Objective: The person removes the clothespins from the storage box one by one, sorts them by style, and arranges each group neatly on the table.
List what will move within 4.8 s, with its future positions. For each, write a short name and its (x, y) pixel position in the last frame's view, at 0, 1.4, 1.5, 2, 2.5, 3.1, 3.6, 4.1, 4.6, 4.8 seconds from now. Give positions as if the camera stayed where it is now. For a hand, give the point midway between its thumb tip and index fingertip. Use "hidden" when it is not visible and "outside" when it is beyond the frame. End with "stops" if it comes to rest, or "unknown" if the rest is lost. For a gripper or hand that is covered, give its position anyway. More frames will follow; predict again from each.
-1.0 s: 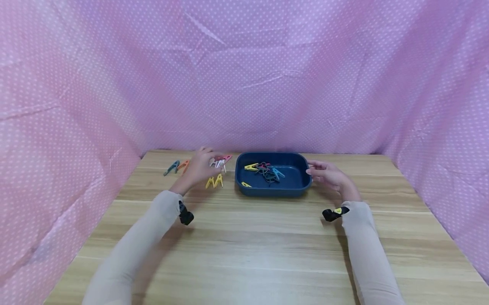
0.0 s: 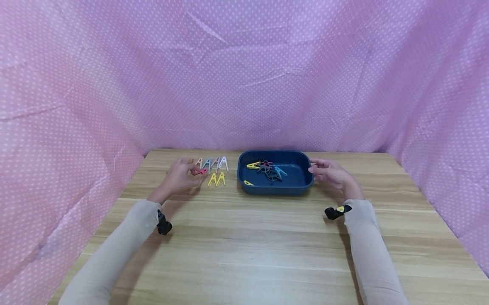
left hand: (198, 178) (200, 180) (200, 180) (201, 180) (203, 176) (222, 164) (257, 160) (283, 168) stops

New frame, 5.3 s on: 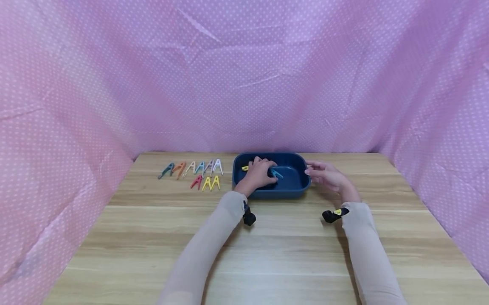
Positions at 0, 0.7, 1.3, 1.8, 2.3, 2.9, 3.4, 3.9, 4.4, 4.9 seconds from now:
light blue plastic clothespin: (276, 174) (278, 176) (278, 175) (279, 175) (279, 176) (280, 177) (279, 178) (280, 176) (281, 172) (281, 164)

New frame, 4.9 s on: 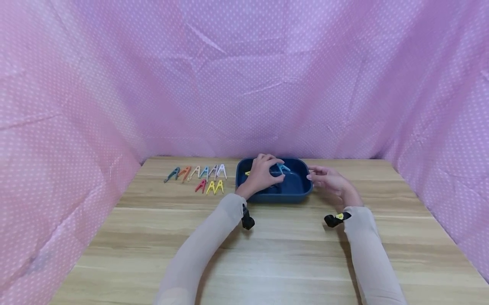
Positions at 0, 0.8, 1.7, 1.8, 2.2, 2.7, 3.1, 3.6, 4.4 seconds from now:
light blue plastic clothespin: (283, 168) (265, 155) (201, 162) (197, 165) (190, 177) (189, 183) (191, 183) stops
left hand: (283, 170) (264, 157) (198, 166) (195, 169) (186, 177) (184, 184) (188, 186) stops

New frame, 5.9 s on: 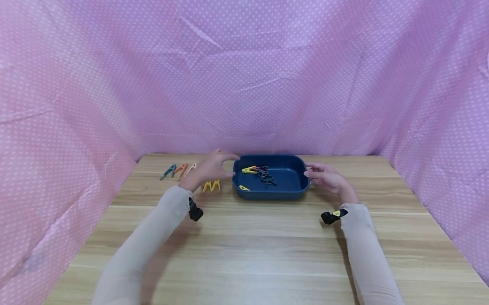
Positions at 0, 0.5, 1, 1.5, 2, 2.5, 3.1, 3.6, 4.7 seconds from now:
yellow plastic clothespin: (244, 188) (244, 188) (251, 186) (252, 181) (252, 182) (251, 181) (255, 179) (254, 172) (208, 167)
left hand: (234, 168) (249, 179) (250, 181) (252, 180) (251, 184) (252, 182) (254, 181) (253, 175) (205, 169)

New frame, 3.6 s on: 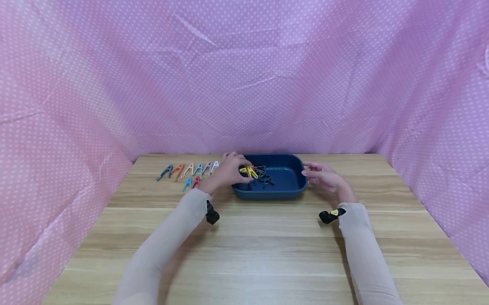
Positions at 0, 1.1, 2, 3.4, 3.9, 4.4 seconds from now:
yellow plastic clothespin: (251, 172) (204, 167) (184, 178) (176, 185) stops
left hand: (250, 174) (202, 169) (180, 178) (173, 188) stops

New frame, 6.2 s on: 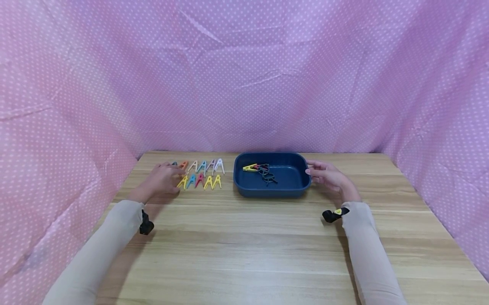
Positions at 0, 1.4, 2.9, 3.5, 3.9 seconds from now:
left hand: (178, 183) (249, 165) (255, 172) stops

